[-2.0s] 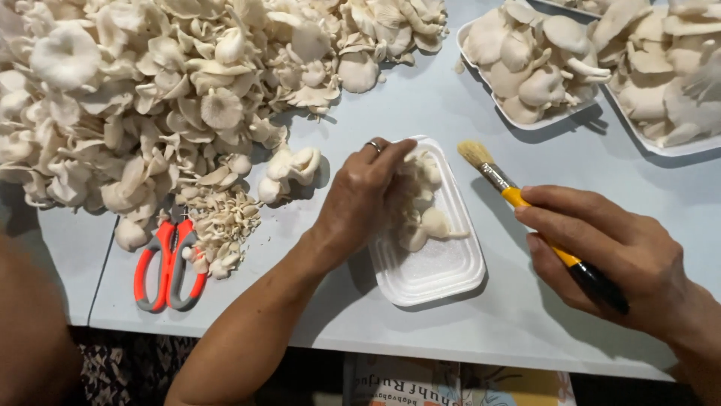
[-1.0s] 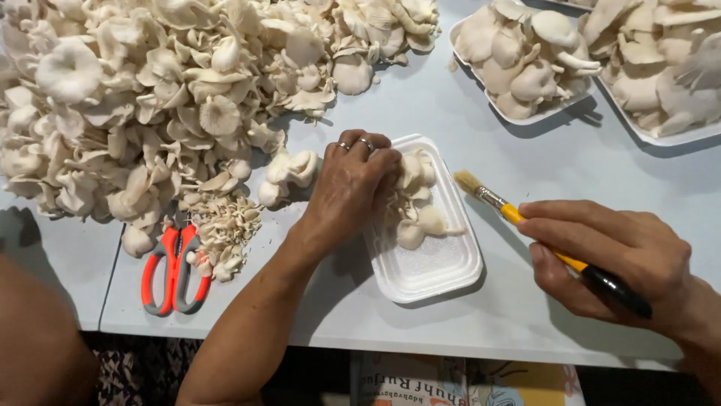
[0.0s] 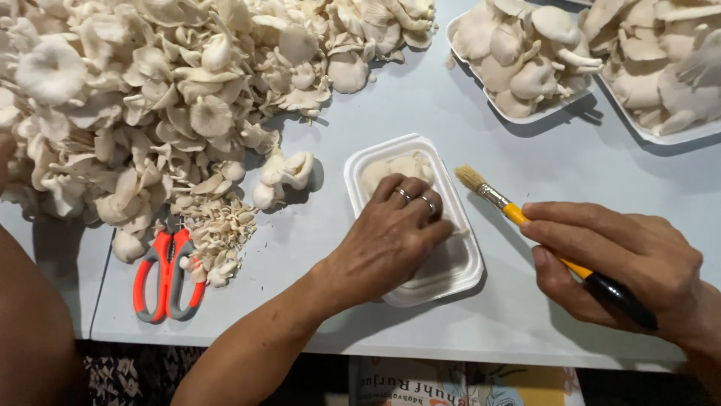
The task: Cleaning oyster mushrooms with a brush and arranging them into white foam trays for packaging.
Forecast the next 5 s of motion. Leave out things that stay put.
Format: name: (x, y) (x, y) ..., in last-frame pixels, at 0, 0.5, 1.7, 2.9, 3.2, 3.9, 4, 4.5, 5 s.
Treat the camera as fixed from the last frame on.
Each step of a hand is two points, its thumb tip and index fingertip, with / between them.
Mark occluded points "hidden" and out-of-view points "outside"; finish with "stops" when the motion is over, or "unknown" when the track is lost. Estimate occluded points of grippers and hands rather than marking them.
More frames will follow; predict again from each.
yellow and black handled brush: (553, 246) (551, 248) (537, 247) stops
small round-capped oyster mushroom: hidden hidden hidden hidden hidden (344, 130) (381, 159) (417, 205) (417, 205)
left hand: (441, 226)/(447, 223) (400, 187)/(401, 177) (379, 153)/(372, 150) (275, 113)/(297, 109) (253, 120)/(260, 116) (334, 138)/(335, 139) (377, 167)/(378, 160) (410, 203)/(411, 186) (270, 174)/(273, 183)

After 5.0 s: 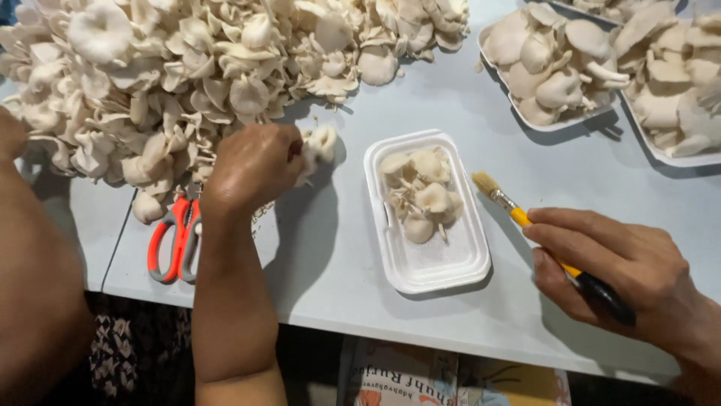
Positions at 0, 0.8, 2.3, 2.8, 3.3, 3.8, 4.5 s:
yellow and black handled brush: (552, 247) (539, 246) (528, 248) (536, 231) stops
white foam tray: (427, 212) (427, 212) (427, 212) (440, 207) stops
cluster of white oyster mushrooms: (315, 150) (398, 129) (446, 178) (450, 168) (425, 172) stops
left hand: (291, 155)/(292, 165) (377, 139)/(380, 134) (457, 204)/(455, 141) (462, 185)/(449, 142) (264, 85)/(229, 65) (342, 108)/(341, 93) (482, 231)/(478, 221)
right hand: (540, 255)/(531, 237) (528, 257)/(520, 238) (518, 261)/(507, 240) (528, 246)/(519, 221) (528, 249)/(521, 228) (525, 248)/(519, 227) (523, 247)/(514, 226)

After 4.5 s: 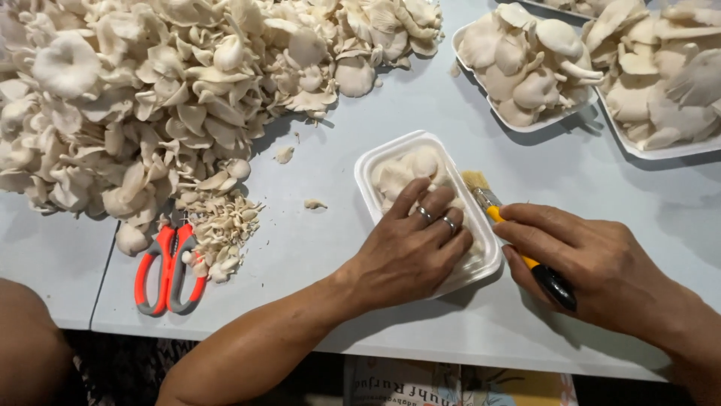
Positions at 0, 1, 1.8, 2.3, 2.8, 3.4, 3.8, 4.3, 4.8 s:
clump of oyster mushrooms: hidden (243, 71) (319, 121) (261, 127) (275, 134) stops
small oval oyster mushroom: hidden hidden hidden (347, 163) (347, 163) (347, 163) (351, 158) (387, 189) hidden
left hand: (467, 240)/(463, 230) (249, 101)/(218, 69) (279, 121)/(296, 112) (328, 119)/(326, 110) (349, 146)/(353, 145) (447, 234)/(430, 231) (353, 167)/(352, 151) (385, 193)/(390, 180) (430, 253)/(442, 233)
right hand: (510, 253)/(499, 232) (513, 254)/(502, 235) (512, 255)/(502, 237) (519, 251)/(508, 231) (515, 254)/(503, 234) (517, 255)/(502, 234) (516, 251)/(498, 230) (525, 248)/(509, 226) (516, 268)/(500, 243)

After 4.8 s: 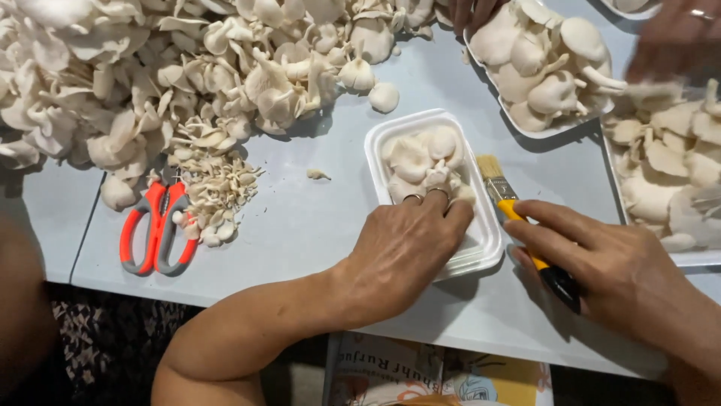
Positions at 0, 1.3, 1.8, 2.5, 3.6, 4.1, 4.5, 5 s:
yellow and black handled brush: (527, 233) (530, 232) (533, 232) (535, 221) (539, 217) (536, 217) (537, 223) (544, 209)
left hand: (436, 234)/(452, 214) (470, 232)/(480, 233) (449, 184)/(459, 176) (215, 163)/(226, 151) (427, 210)/(427, 218) (447, 206)/(446, 197) (309, 104)/(322, 96) (345, 114)/(352, 109)
right hand: (525, 256)/(512, 229) (524, 252)/(509, 224) (525, 253)/(518, 230) (533, 241)/(521, 218) (537, 235)/(527, 215) (534, 240)/(522, 217) (543, 244)/(526, 210) (540, 234)/(529, 203)

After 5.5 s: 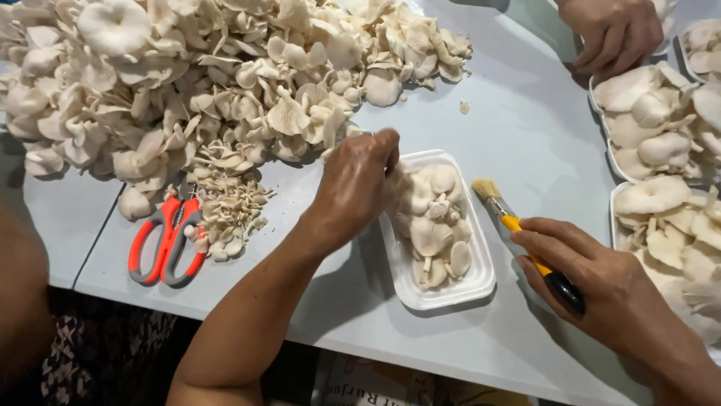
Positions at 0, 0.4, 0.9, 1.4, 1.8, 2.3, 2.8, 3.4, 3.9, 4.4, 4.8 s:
yellow and black handled brush: (528, 246) (528, 245) (528, 246) (541, 233) (566, 222) (568, 225) (547, 239) (554, 234) (567, 232) (568, 234) (563, 236)
thin oyster mushroom: hidden hidden hidden hidden (409, 129) (418, 163) (418, 167) stops
thick-stemmed oyster mushroom: hidden hidden hidden hidden hidden hidden hidden hidden hidden (406, 231) (420, 241)
left hand: (394, 167)/(389, 168) (376, 179)/(379, 178) (370, 170)/(381, 178) (297, 95)/(285, 92) (399, 132)/(390, 126) (435, 147)/(425, 157) (470, 190)/(450, 177) (272, 107)/(277, 122) (424, 213)/(446, 187) (411, 250)/(410, 238) (418, 212)/(400, 245)
right hand: (527, 267)/(515, 237) (528, 266)/(517, 239) (526, 266)/(517, 238) (534, 247)/(529, 225) (552, 231)/(555, 208) (555, 232)/(556, 211) (539, 245)/(533, 227) (545, 241)/(541, 222) (556, 238)/(556, 216) (556, 238)/(557, 219) (551, 241)/(550, 225)

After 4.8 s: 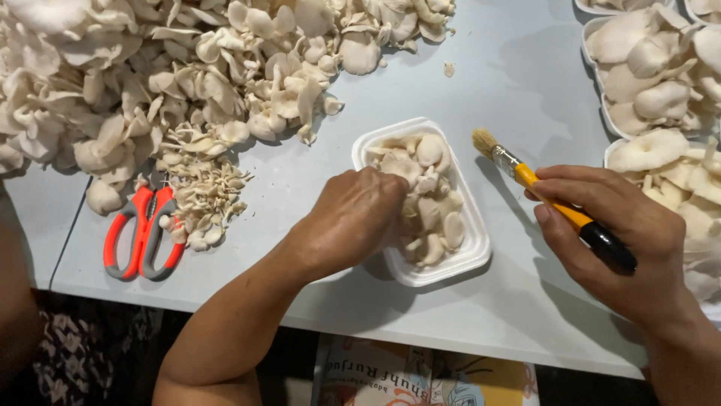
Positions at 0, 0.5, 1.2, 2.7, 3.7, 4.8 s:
yellow and black handled brush: (552, 201) (554, 200) (558, 200) (561, 202) (594, 237) (607, 216)
pale oyster mushroom: hidden hidden (277, 102) (453, 230) (439, 239) (439, 239)
flat cream oyster mushroom: hidden hidden hidden (309, 107) (309, 107) (359, 99)
left hand: (399, 186)/(383, 222) (213, 96)/(246, 86) (239, 95)/(247, 96) (430, 241)/(437, 259) (380, 144)/(397, 144) (327, 103)/(337, 102)
right hand: (540, 207)/(538, 190) (540, 208)/(538, 192) (546, 205)/(542, 189) (549, 208)/(544, 188) (601, 240)/(572, 232) (619, 216)/(590, 206)

